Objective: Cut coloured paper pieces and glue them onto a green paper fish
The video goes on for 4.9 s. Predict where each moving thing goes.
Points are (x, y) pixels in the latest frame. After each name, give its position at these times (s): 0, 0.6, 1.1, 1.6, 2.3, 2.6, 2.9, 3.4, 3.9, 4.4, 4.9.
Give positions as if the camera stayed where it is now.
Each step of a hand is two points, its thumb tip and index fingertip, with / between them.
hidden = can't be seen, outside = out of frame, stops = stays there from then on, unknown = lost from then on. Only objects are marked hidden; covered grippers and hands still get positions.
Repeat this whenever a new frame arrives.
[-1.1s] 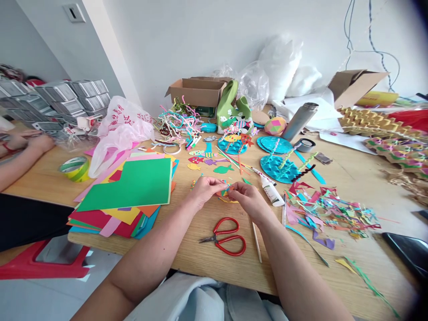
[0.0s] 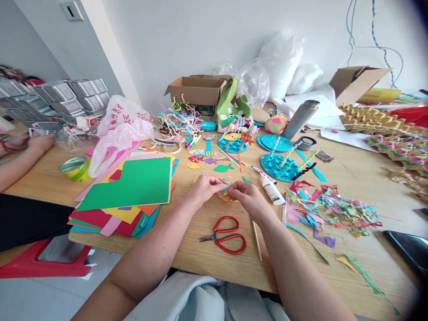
right hand: (227, 191)/(230, 194) (228, 187)/(231, 192) (229, 185)/(230, 190) (228, 185)/(232, 191) (230, 182)/(231, 188) (227, 185)/(229, 190) (227, 185)/(229, 190) (228, 184)/(229, 190) (228, 184)/(229, 190) (230, 181)/(230, 188) (227, 185)/(230, 190)

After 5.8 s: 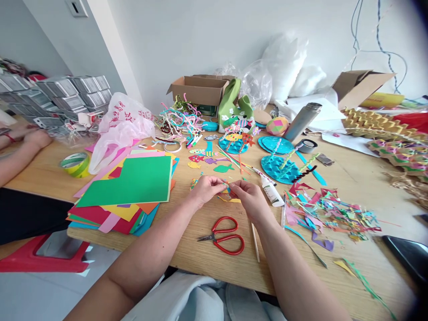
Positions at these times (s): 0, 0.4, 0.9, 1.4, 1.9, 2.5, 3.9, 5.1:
right hand: (229, 182)/(230, 191) (226, 183)/(229, 191) (229, 180)/(230, 191) (228, 181)/(229, 192) (228, 182)/(229, 191) (232, 178)/(230, 186) (228, 187)/(228, 177) (229, 183)/(232, 177)

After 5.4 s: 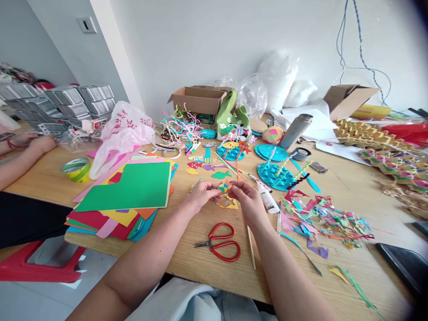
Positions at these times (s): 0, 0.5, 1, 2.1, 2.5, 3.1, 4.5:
small decorated green paper fish: (223, 188) (223, 188) (206, 178) (205, 183) (205, 183) (205, 183) (223, 190)
left hand: (224, 193)/(223, 193) (219, 187)/(218, 189) (202, 180)/(204, 182) (201, 183)/(198, 184) (203, 186)/(200, 185) (202, 186)/(201, 184) (222, 190)/(219, 185)
right hand: (231, 185)/(229, 184) (229, 188)/(230, 191) (236, 183)/(236, 185) (239, 183)/(238, 185) (240, 182)/(239, 185) (241, 181)/(240, 184) (225, 188)/(226, 183)

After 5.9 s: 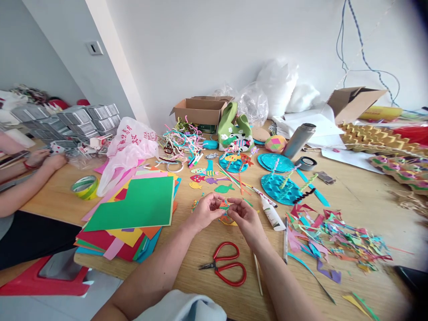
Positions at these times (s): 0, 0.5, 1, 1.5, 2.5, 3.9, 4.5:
small decorated green paper fish: (225, 207) (224, 209) (225, 208) (225, 207) (226, 208) (205, 194) (203, 191)
left hand: (227, 212)/(225, 201) (226, 212)/(225, 200) (226, 211)/(225, 200) (226, 212)/(225, 201) (226, 211)/(225, 201) (201, 193)/(199, 188) (198, 190)/(195, 186)
right hand: (227, 209)/(227, 202) (226, 210)/(227, 203) (225, 209)/(227, 202) (226, 209)/(227, 202) (227, 208)/(229, 202) (233, 204)/(234, 201) (233, 203)/(234, 201)

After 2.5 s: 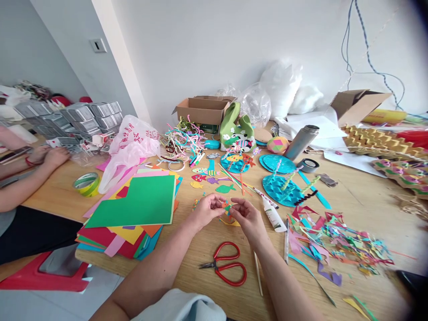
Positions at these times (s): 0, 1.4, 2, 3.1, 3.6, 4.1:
small decorated green paper fish: (227, 208) (207, 194) (204, 191) hidden (208, 190) (203, 195)
left hand: (227, 211)/(227, 201) (202, 193)/(200, 188) (199, 190)/(196, 186) unknown

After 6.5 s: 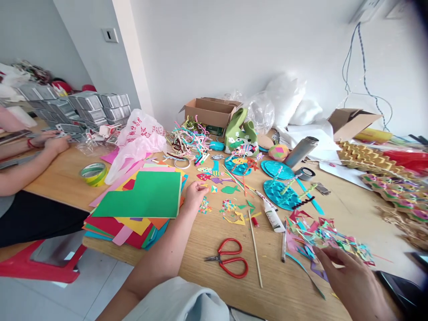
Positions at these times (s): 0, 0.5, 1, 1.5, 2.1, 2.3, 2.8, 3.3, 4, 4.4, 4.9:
long wooden stick: (255, 247) (255, 247) (255, 247) (255, 247) (255, 247) (255, 247) (255, 247) (255, 247) (270, 251) (278, 253) (274, 246)
left hand: (210, 189)/(205, 184) (206, 194)/(208, 188) (206, 192)/(209, 191) (206, 191)/(209, 191) (209, 192)/(212, 191) (209, 192)/(212, 191) (212, 193)/(215, 192) (215, 197)/(221, 197) (215, 197)/(221, 196) (197, 185)/(200, 178) (195, 184)/(196, 177)

